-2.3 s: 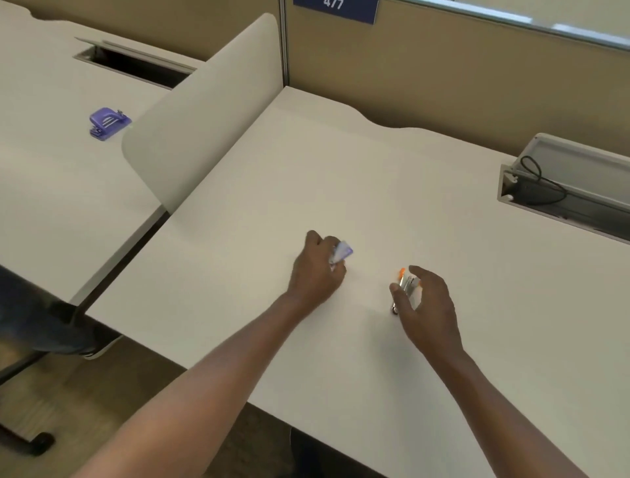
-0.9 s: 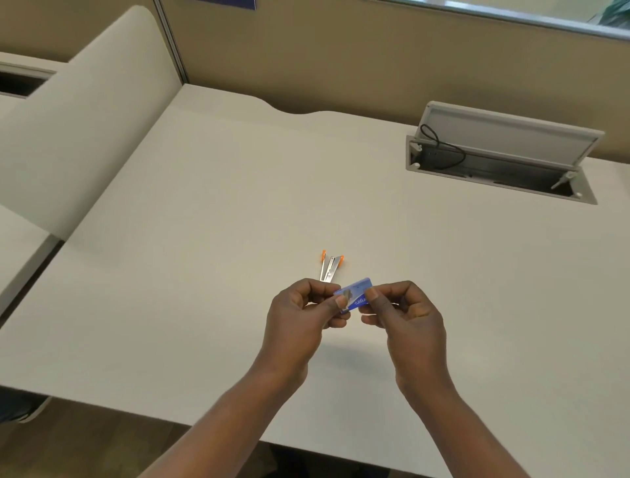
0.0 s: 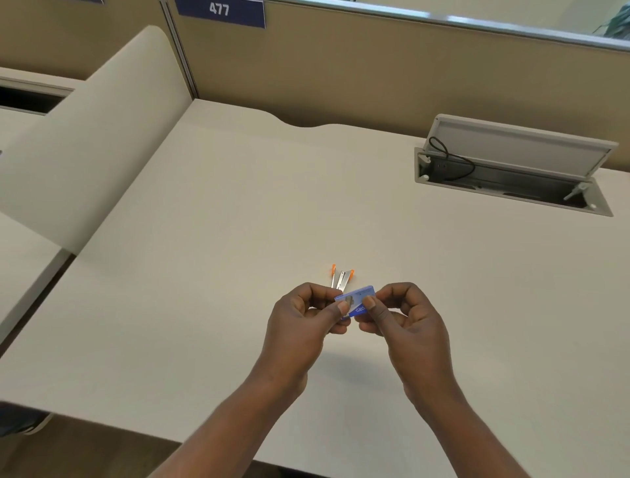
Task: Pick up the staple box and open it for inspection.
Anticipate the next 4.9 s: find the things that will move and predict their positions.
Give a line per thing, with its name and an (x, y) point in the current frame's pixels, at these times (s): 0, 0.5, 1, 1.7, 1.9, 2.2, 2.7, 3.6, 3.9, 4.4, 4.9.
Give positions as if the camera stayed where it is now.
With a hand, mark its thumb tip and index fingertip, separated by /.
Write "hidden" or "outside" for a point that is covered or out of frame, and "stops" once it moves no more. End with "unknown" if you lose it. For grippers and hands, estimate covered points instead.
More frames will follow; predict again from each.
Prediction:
small blue staple box: (356, 301) (356, 291) (357, 282) (353, 284) (354, 284) (351, 286) (348, 289) (337, 297) (337, 295) (338, 293) (332, 293)
strip of metal staples: hidden hidden hidden hidden hidden hidden hidden hidden (308, 286) (299, 274) (290, 304)
left hand: (343, 303)/(341, 300) (343, 292)/(342, 288) (319, 282)/(330, 276) (310, 283)/(322, 280) (338, 280)/(328, 284) (329, 287)/(321, 283) (318, 287)/(317, 293) (308, 293)/(298, 293) (301, 290)/(295, 295) (293, 282)/(307, 273) (289, 291)/(294, 298)
right hand: (369, 296)/(378, 301) (367, 286)/(370, 292) (374, 278)/(372, 265) (368, 280)/(364, 272) (366, 279)/(365, 271) (365, 280)/(362, 273) (360, 286)/(360, 279) (347, 294)/(347, 287) (347, 291)/(346, 286) (347, 290)/(347, 284) (343, 293)/(338, 287)

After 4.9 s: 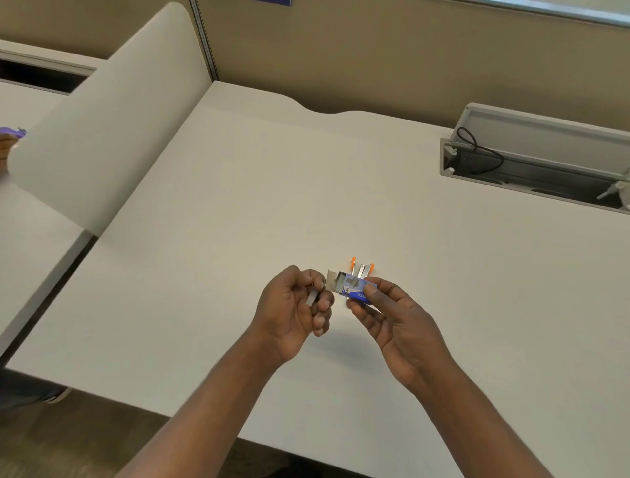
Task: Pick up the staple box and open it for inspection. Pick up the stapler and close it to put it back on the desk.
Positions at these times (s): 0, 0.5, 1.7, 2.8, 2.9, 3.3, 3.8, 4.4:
small blue staple box: (356, 288) (355, 287) (340, 292) (318, 290) (309, 295) (259, 258) (244, 254) (244, 254)
left hand: (312, 285)/(317, 292) (323, 289)/(327, 272) (324, 293)/(307, 302) (319, 301)/(309, 275) (319, 308)/(310, 279) (266, 276)/(265, 244) (267, 255)/(252, 230) (368, 294)/(351, 304)
right hand: (367, 288)/(362, 282) (366, 284)/(360, 280) (351, 289)/(344, 278) (325, 290)/(329, 291) (313, 294)/(318, 296) (315, 292)/(315, 293) (359, 296)/(368, 292) (377, 291)/(364, 293)

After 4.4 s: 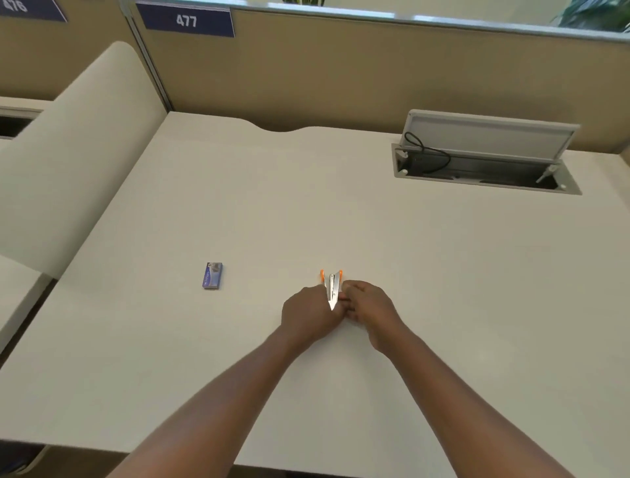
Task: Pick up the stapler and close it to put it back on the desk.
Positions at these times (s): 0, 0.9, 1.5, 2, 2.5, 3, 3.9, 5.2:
metal stapler with orange tips: (333, 289) (572, 350) outside outside outside outside outside outside
left hand: (340, 297)/(325, 309) (485, 281)/(474, 297) (546, 328)/(540, 342) (455, 282)/(464, 282) (469, 259)/(483, 270) (505, 292)/(509, 267) (534, 302)/(536, 298) (545, 300)/(547, 269)
right hand: (348, 293)/(336, 297) (491, 280)/(458, 304) (538, 272)/(531, 289) (552, 314)/(505, 313) (519, 322)/(477, 323) (530, 318)/(491, 320) (534, 293)/(538, 323) (547, 293)/(524, 319)

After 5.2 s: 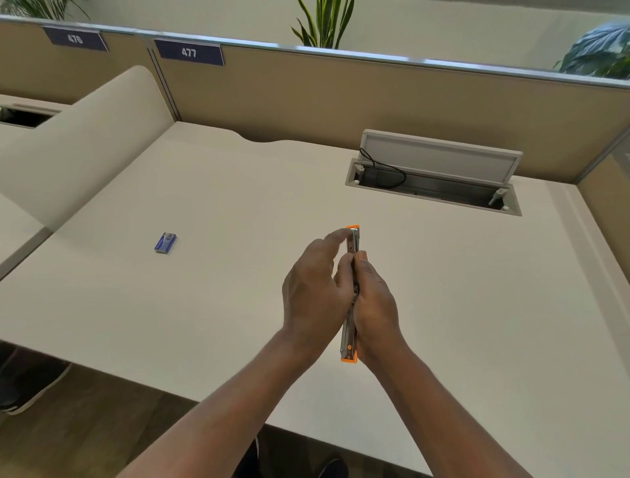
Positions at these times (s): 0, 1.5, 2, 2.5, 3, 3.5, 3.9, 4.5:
metal stapler with orange tips: (353, 294) (342, 295) (347, 291) (348, 291) (346, 287) (331, 265) (311, 264) (286, 262)
strip of metal staples: hidden hidden hidden hidden hidden (304, 224) (282, 207) (287, 223)
left hand: (346, 254)/(350, 231) (343, 246)/(337, 259) (344, 247)/(347, 226) (347, 249)/(342, 252) (350, 251)/(340, 259) (310, 226)/(317, 234) (272, 217)/(294, 210) (282, 213)/(288, 211)
right hand: (356, 253)/(332, 269) (346, 254)/(323, 263) (349, 248)/(328, 259) (352, 247)/(328, 256) (354, 245)/(330, 255) (320, 242)/(326, 247) (298, 252)/(304, 242) (272, 247)/(279, 240)

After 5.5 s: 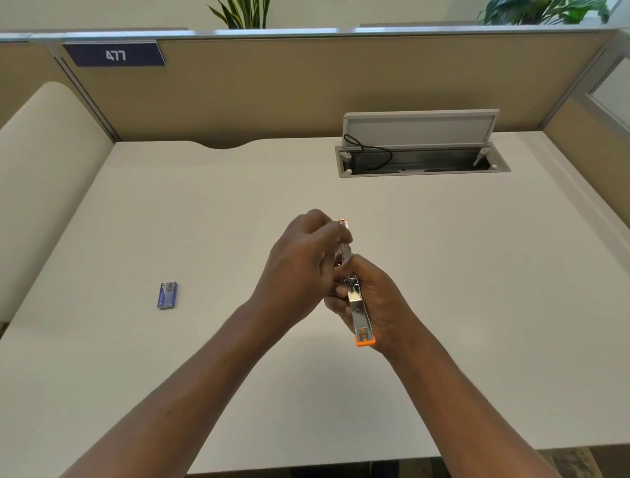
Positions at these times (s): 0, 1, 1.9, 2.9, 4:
metal stapler with orange tips: (354, 288) (349, 290) (339, 288) (320, 260) (399, 275)
left hand: (326, 246)/(345, 242) (311, 260)/(324, 227) (331, 251)/(326, 217) (332, 255)/(323, 238) (340, 304)/(315, 271)
right hand: (331, 270)/(337, 267) (330, 278)/(332, 274) (345, 234)/(305, 261) (341, 248)/(292, 264) (399, 282)/(413, 284)

